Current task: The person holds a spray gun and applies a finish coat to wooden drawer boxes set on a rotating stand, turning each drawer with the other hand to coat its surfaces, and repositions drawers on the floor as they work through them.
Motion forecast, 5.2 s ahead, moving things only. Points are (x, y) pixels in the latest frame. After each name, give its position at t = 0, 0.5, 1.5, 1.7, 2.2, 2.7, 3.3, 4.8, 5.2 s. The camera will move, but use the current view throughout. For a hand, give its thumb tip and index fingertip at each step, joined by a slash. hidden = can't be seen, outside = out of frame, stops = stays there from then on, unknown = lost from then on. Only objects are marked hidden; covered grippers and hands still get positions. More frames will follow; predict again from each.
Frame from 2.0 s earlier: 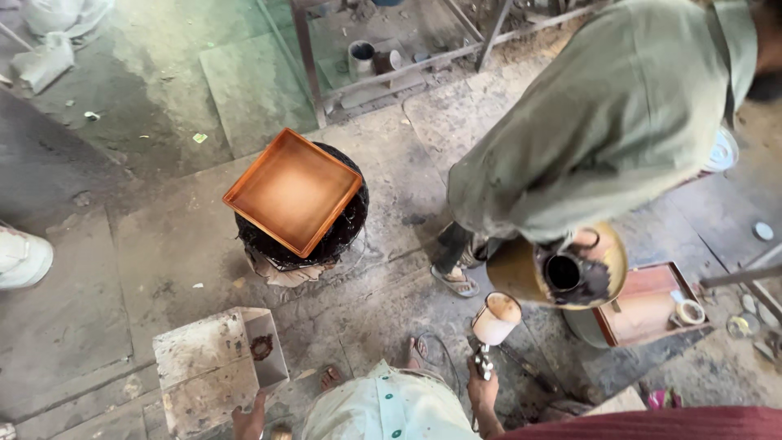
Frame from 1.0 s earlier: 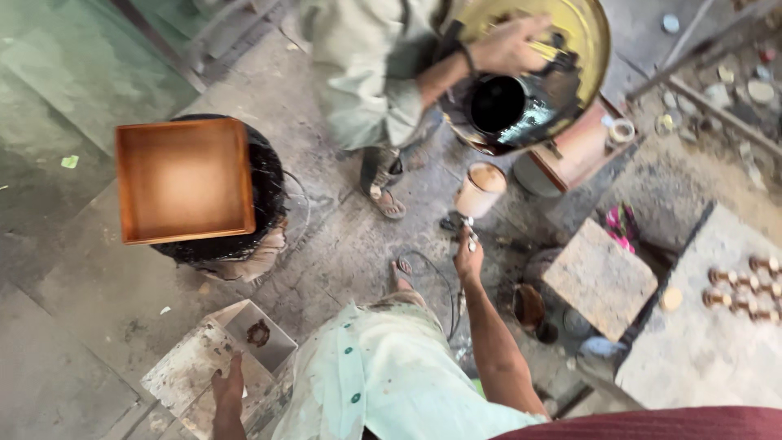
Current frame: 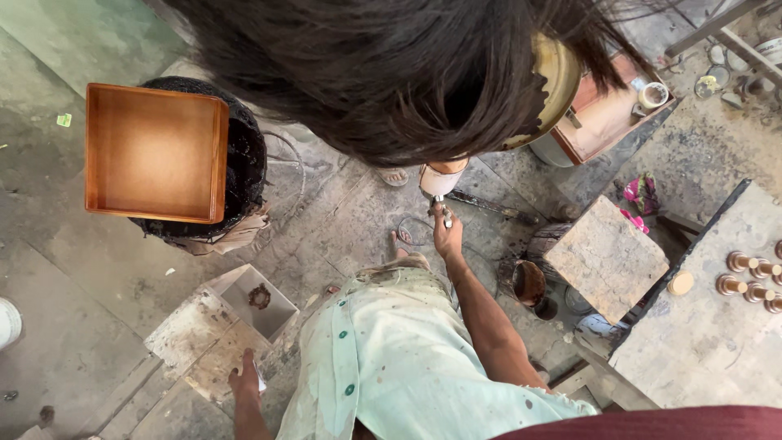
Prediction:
spray gun with white cup: (440, 191) (437, 203) (430, 217) (433, 226) hidden hidden hidden hidden hidden
round white cup lid: (260, 380) (259, 377) (246, 397) stops
left hand: (249, 341)/(232, 365) (250, 337)/(230, 361) (237, 354)/(215, 380) stops
right hand: (436, 202)/(433, 209) (432, 205)/(429, 213) (427, 208)/(421, 214) (426, 210)/(424, 219) (428, 211)/(428, 214) (418, 218)/(424, 206) stops

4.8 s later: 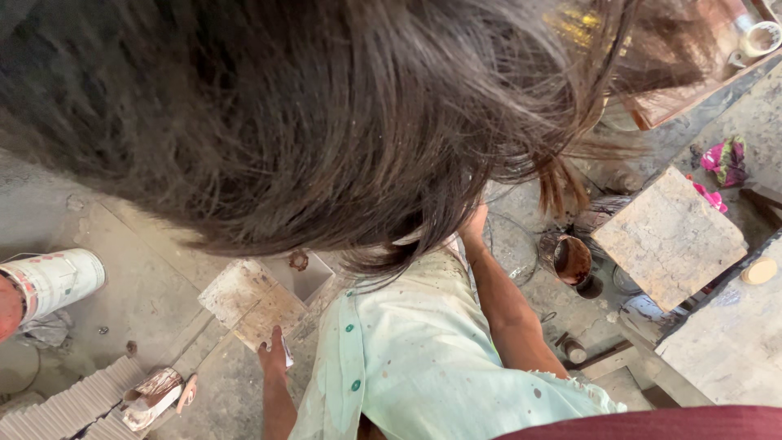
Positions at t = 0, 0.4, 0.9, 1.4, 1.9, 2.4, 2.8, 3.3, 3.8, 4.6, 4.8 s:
spray gun with white cup: hidden hidden hidden hidden (466, 167) (466, 171) (468, 167) (470, 171) (471, 174) (425, 207) (409, 197)
round white cup lid: (287, 356) (291, 354) (290, 353) hidden hidden hidden hidden hidden (291, 267) (383, 192) (361, 184)
left hand: (278, 319)/(261, 338) (282, 319)/(265, 338) (281, 319)/(263, 337) (282, 315)/(262, 333) (281, 307)/(261, 328) (281, 311)/(262, 331) (282, 309)/(261, 329) (288, 314)/(268, 331) (301, 271)/(274, 264) (413, 208)/(362, 160) (393, 188)/(336, 164)
right hand: (458, 189)/(457, 184) (453, 188)/(459, 179) (447, 197)/(462, 175) (463, 189)/(462, 185) (463, 174)/(458, 180) (462, 175)/(459, 181) (461, 178)/(458, 184) (464, 190)/(464, 188) (463, 191)/(468, 182) (424, 222)/(426, 212) (409, 211)/(411, 196)

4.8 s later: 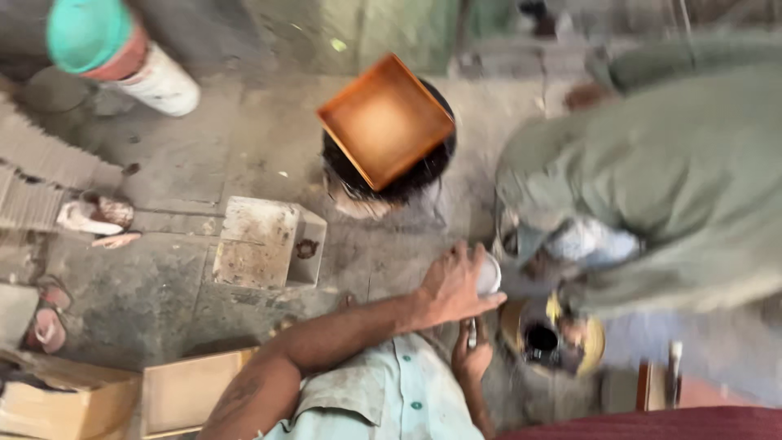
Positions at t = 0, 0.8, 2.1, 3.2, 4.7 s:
spray gun with white cup: (474, 312) (473, 324) (497, 375) (477, 327) (532, 236)
round white cup lid: (481, 274) (462, 290) (555, 380) (543, 323) hidden
orange-brown stained wooden drawer box: (386, 121) (386, 121) (386, 121) (366, 141) (379, 124)
round black rotating stand: (390, 142) (390, 142) (390, 142) (380, 161) (381, 146)
left hand: (502, 301)/(479, 243) (440, 320)/(489, 282) (326, 171)/(327, 152) (375, 226)/(356, 190) (396, 242)/(384, 200)
right hand: (465, 321)/(474, 312) (457, 326)/(453, 323) (458, 404)/(453, 413) (443, 357)/(432, 350) (505, 272)/(493, 261)

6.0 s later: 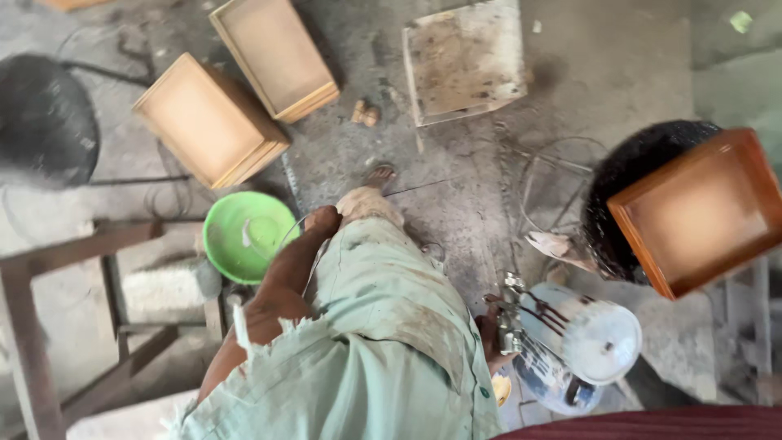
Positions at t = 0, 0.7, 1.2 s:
spray gun with white cup: (547, 326) (458, 346) (423, 340)
round white cup lid: (606, 345) (483, 381) (440, 363)
left hand: (347, 212)/(337, 213) (398, 155)/(397, 152) (416, 167)/(402, 163)
right hand: (488, 298)/(488, 299) (431, 321)/(418, 327) (402, 317)/(395, 320)

